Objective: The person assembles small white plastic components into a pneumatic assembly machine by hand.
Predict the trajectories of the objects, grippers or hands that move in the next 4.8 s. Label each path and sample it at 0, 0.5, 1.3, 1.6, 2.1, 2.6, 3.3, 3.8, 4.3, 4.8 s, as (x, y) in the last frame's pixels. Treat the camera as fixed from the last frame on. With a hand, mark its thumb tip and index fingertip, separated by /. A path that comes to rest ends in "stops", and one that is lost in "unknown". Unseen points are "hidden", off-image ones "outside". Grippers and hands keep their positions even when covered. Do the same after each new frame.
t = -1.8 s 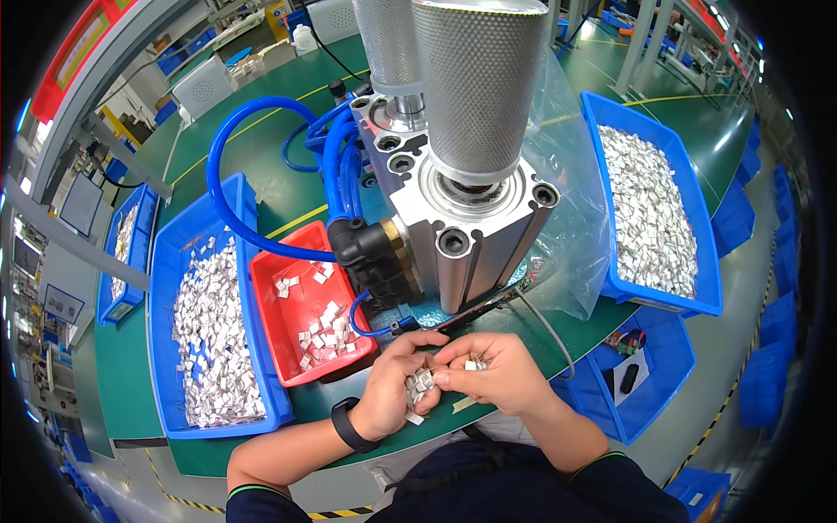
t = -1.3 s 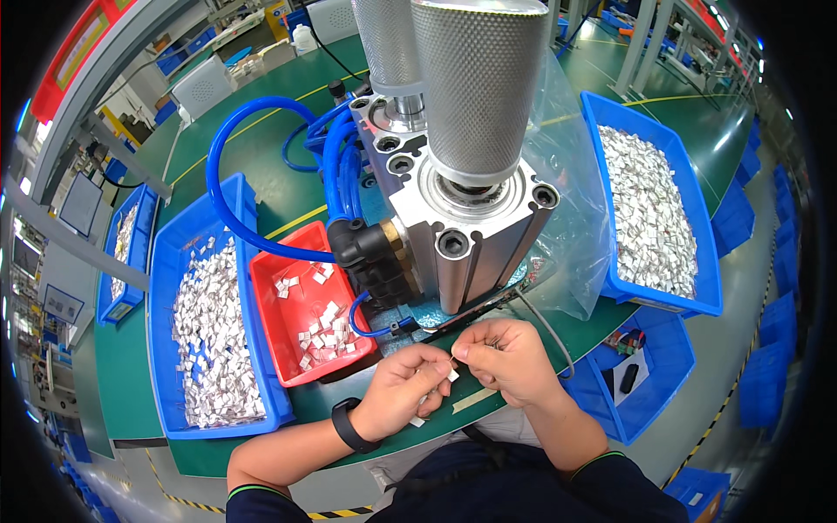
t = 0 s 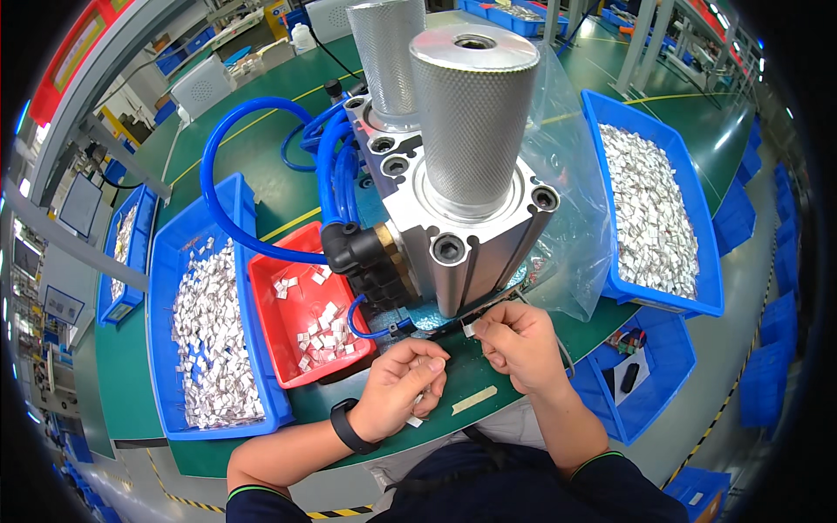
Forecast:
small white component with leads: hidden hidden hidden (442, 381) (455, 367) (449, 373) (468, 331) (467, 330) (464, 353) hidden
small bunch of white components: hidden hidden (475, 367) (485, 361) (493, 355) (488, 374) hidden hidden hidden (483, 369)
left hand: (435, 363)/(444, 357) (425, 353)/(442, 358) (418, 345)/(445, 342) (429, 354)/(452, 350) (441, 366)/(449, 362) (428, 359)/(439, 367) (428, 356)/(442, 369) (431, 358)/(443, 369) (432, 358)/(443, 369) (420, 348)/(447, 349)

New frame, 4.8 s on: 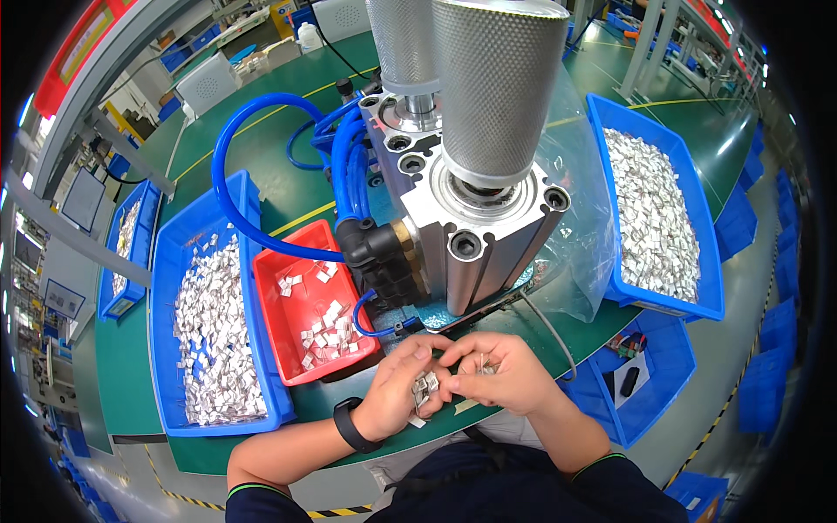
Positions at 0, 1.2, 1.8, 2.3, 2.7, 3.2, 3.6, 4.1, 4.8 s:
handful of small white components: (424, 386) (419, 381) (419, 386) (420, 389) (424, 388) (422, 383) (420, 383) (422, 389) (412, 373)
small white component with leads: hidden (456, 362) (458, 372) (464, 338) (462, 336) (468, 356) hidden hidden hidden
left hand: (424, 348)/(450, 349) (440, 363)/(451, 359) (438, 359)/(451, 354) (435, 357)/(447, 356) (434, 355)/(447, 356) (424, 349)/(446, 355) (419, 345)/(446, 354) (433, 359)/(447, 350) (441, 362)/(448, 360)
right hand: (455, 384)/(452, 367) (462, 359)/(462, 358) (465, 370)/(463, 370) (474, 331)/(479, 339) (473, 328)/(475, 334) (476, 346)/(475, 346) (474, 354)/(475, 356) (466, 366)/(457, 362) (466, 371)/(462, 350)

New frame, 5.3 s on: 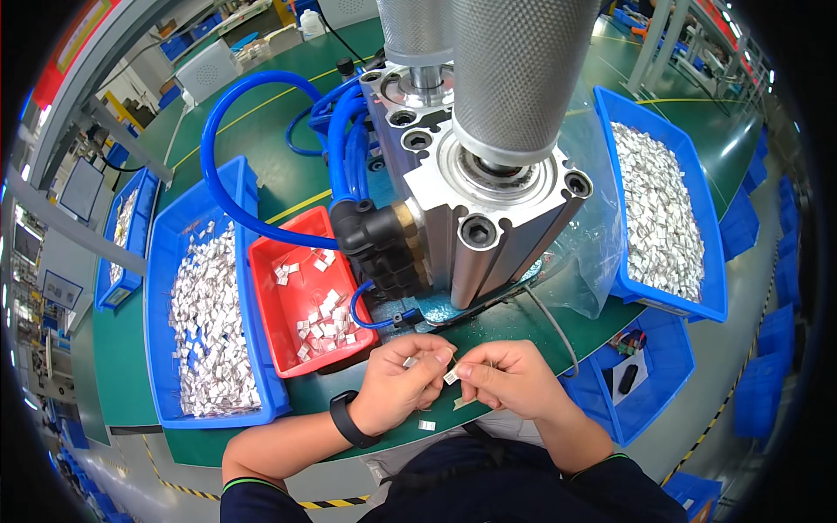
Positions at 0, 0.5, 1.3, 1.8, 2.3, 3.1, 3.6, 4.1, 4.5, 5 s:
handful of small white components: (411, 365) (415, 377) (416, 377) (414, 370) (418, 371) (405, 379) (398, 374) (399, 385) hidden hidden
small white component with leads: (452, 375) (465, 334) (461, 351) (458, 361) (480, 370) hidden hidden hidden hidden hidden
small bunch of white components: hidden (501, 357) (502, 353) (502, 351) (512, 380) hidden hidden hidden hidden hidden
left hand: (440, 353)/(448, 352) (439, 352)/(451, 349) (438, 352)/(451, 352) (442, 363)/(446, 363) (445, 360)/(452, 362) (411, 340)/(419, 352) (402, 334)/(412, 347) (406, 346)/(408, 359) (377, 369)/(377, 370) (381, 373)/(382, 379)
right hand: (465, 368)/(455, 372) (479, 324)/(477, 342) unknown

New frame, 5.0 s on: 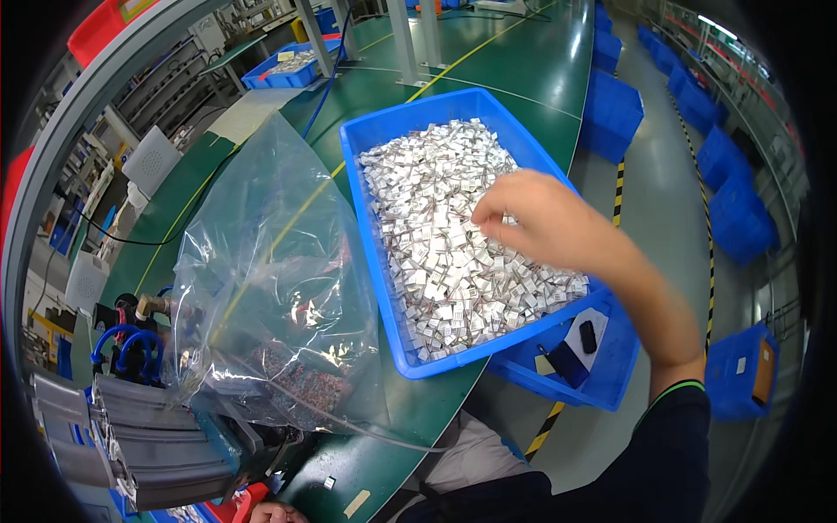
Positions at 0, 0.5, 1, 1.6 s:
right hand: (489, 238)/(481, 229) (473, 252)/(472, 237) (468, 240)/(463, 224) (479, 253)/(473, 234)

